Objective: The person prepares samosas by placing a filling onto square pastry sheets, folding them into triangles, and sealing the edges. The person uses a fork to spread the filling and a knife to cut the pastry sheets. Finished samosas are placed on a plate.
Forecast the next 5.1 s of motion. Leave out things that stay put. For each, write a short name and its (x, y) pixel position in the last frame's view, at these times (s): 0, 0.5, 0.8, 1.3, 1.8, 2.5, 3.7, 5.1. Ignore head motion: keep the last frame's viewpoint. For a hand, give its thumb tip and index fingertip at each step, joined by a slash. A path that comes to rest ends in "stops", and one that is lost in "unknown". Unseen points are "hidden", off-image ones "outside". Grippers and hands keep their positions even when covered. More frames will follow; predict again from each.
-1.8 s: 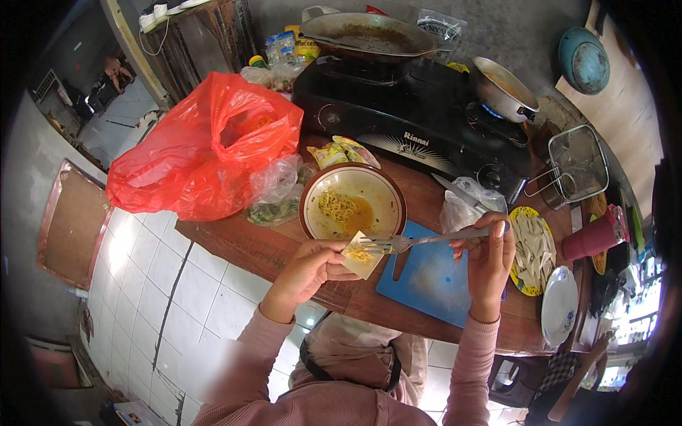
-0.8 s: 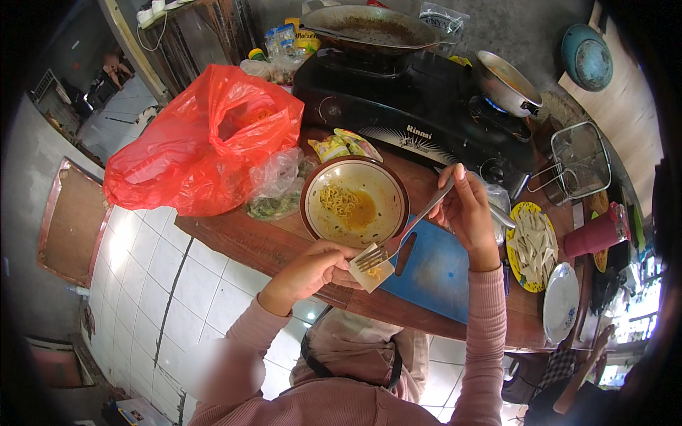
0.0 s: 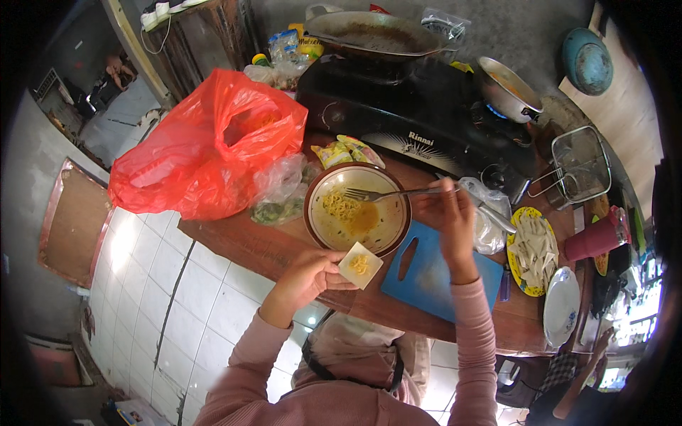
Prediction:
metal fork: (400, 193) (370, 230) stops
pastry sheet with filling: (360, 265) (386, 265) (456, 264) (495, 286) (492, 285) (493, 282) (491, 288) (495, 284)
left hand: (332, 267)/(355, 258) (353, 271)/(380, 257) (437, 266)/(456, 255) (485, 287)/(496, 284) (481, 285)/(492, 283) (483, 282)/(493, 280) (483, 285)/(492, 283) (487, 289)/(497, 282)
right hand: (446, 182)/(432, 186) (384, 268)/(391, 243) (427, 300)/(437, 280) (537, 323)/(557, 319) (536, 325)/(554, 322) (482, 314)/(509, 289) (482, 315)/(508, 292) (533, 317)/(548, 306)

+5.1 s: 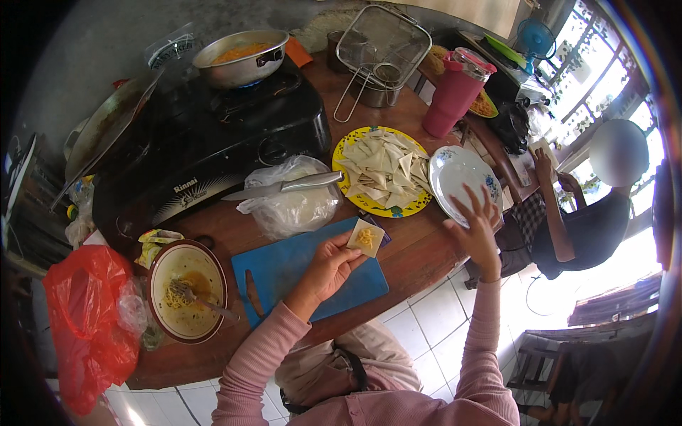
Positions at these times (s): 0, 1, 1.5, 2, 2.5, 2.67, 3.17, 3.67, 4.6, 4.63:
pastry sheet with filling: (365, 237) (368, 244) (369, 248) (365, 237) (366, 237) (369, 242) (369, 242) (364, 236) (308, 296) (312, 298)
left hand: (359, 250)/(367, 232) (359, 256)/(371, 239) (359, 258)/(371, 244) (358, 250)/(367, 233) (359, 251)/(367, 232) (361, 254)/(370, 234) (359, 253)/(371, 237) (357, 248)/(368, 232) (306, 313)/(310, 292) (307, 314)/(312, 293)
right hand: (441, 225)/(450, 200) (380, 274)/(376, 231) (376, 275)/(375, 230) (447, 229)/(463, 200) (451, 225)/(466, 200) (410, 265)/(413, 218) (388, 285)/(389, 240) (376, 281)/(386, 239) (331, 337)/(334, 315) (335, 336)/(336, 317)

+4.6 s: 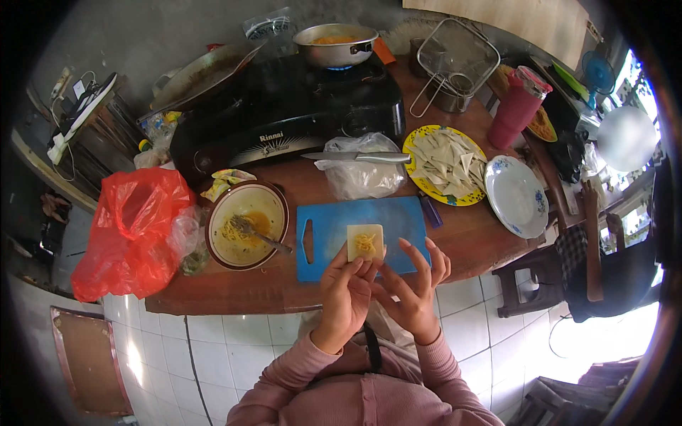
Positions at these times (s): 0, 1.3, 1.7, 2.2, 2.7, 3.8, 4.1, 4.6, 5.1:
pastry sheet with filling: (364, 243) (375, 260) (375, 264) (376, 280) (369, 278) (361, 296) (367, 298) stops
left hand: (356, 255)/(365, 239) (353, 251)/(368, 240) (345, 264)/(359, 249) (340, 296)/(355, 275) (358, 295)/(357, 271) (348, 314)/(347, 293) (357, 308)/(357, 292) (345, 301)/(351, 288) (337, 299)/(343, 288)
right hand: (373, 288)/(380, 267) (383, 282)/(378, 274) (379, 289)/(381, 284) (379, 293)/(395, 282) (375, 283)/(389, 271) (357, 304)/(371, 288) stops

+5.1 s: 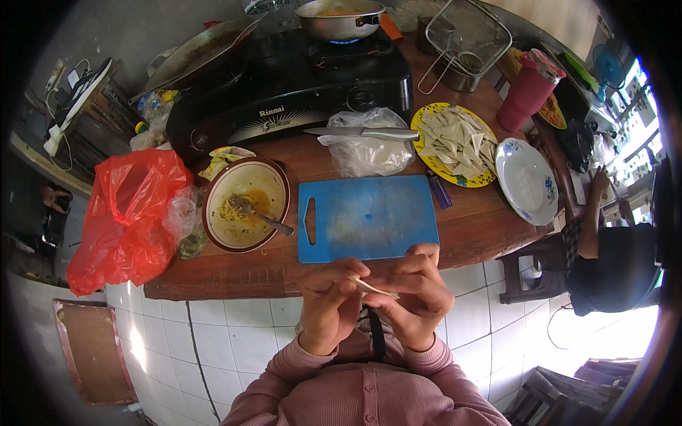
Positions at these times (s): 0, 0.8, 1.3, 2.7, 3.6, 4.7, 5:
pastry sheet with filling: (375, 289) (363, 273) (386, 253) (389, 174) (389, 178) (382, 175) (377, 176)
left hand: (342, 290)/(349, 278) (339, 276)/(344, 263) (380, 257)/(381, 247) (388, 187)/(392, 186) (389, 190)/(391, 195) (390, 189)/(391, 184) (389, 189)/(391, 188)
right hand: (363, 298)/(375, 282) (371, 283)/(384, 267) (392, 261)/(397, 249) (388, 169)/(384, 157) (389, 174)/(390, 180) (383, 172)/(386, 174) (381, 175)/(383, 177)

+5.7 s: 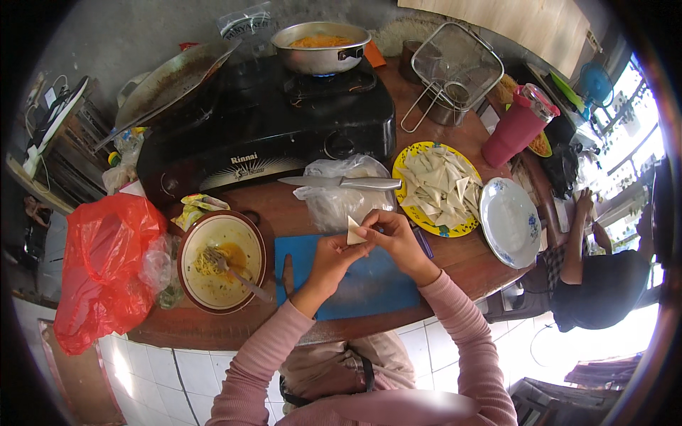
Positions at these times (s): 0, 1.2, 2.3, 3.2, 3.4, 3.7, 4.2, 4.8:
pastry sheet with filling: (356, 232) (357, 230) (361, 234) (372, 234) (369, 231) (375, 233) (374, 230) (365, 231)
right hand: (361, 233)/(363, 233) (364, 227)/(361, 228) (365, 240)/(362, 232) (383, 237)/(372, 224) (382, 230)/(374, 221) (378, 226)/(381, 239) (374, 228)/(376, 240) (369, 228)/(368, 242)

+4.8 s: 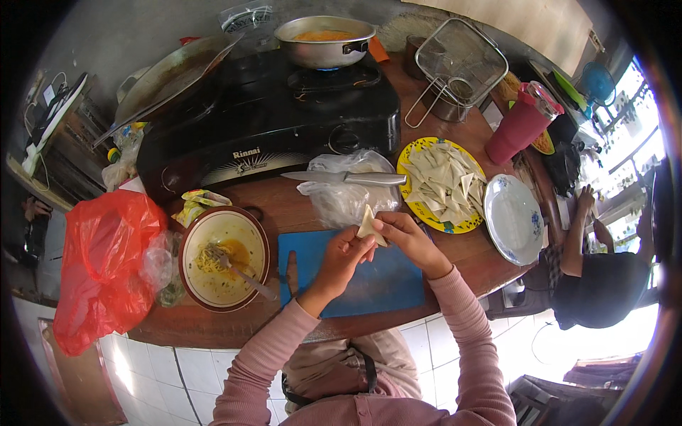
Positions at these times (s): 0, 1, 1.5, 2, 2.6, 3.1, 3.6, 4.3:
left hand: (373, 239)/(378, 237) (379, 244)/(386, 256) (378, 248)/(383, 262) (379, 248)/(380, 264) (381, 252)/(386, 263) (382, 256)/(384, 266) (380, 255)/(382, 268) (371, 246)/(378, 255)

